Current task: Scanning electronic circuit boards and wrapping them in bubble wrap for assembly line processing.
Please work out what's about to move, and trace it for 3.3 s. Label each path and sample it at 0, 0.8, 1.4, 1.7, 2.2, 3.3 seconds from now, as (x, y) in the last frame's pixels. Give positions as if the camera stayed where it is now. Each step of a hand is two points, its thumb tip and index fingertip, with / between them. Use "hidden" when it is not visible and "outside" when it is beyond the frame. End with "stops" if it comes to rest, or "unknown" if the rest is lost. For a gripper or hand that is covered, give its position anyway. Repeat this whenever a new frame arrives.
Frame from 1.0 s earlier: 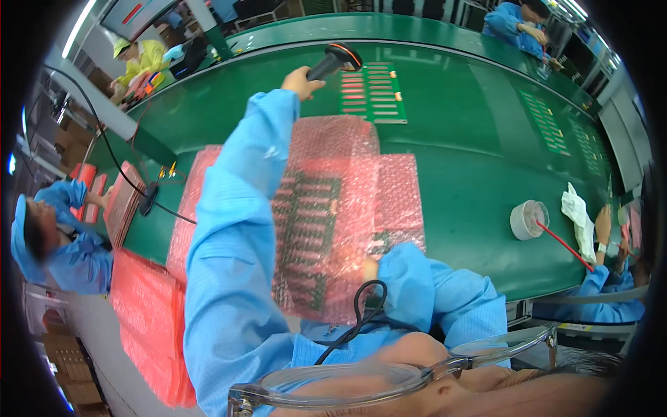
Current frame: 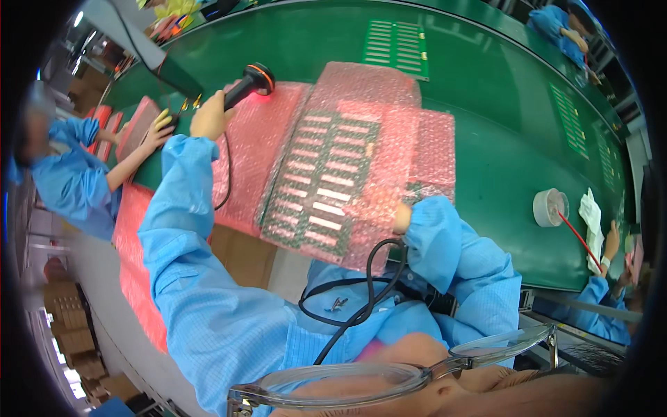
black and orange barcode scanner: (246, 85) (230, 108) stops
green circuit board in pink bubble wrap bag: (340, 170) (341, 166) (327, 183) (336, 174) (324, 173) (382, 189)
left hand: (233, 111)/(223, 97) (317, 121)/(304, 126) (301, 101)/(309, 104) (307, 102)/(312, 96) (298, 103)/(308, 86) (346, 122)/(355, 112)
right hand: (352, 216)/(352, 196) (356, 204)/(352, 189) (380, 194)/(371, 178) (440, 127)/(421, 125) (415, 133)/(399, 130) (446, 138)/(442, 126)

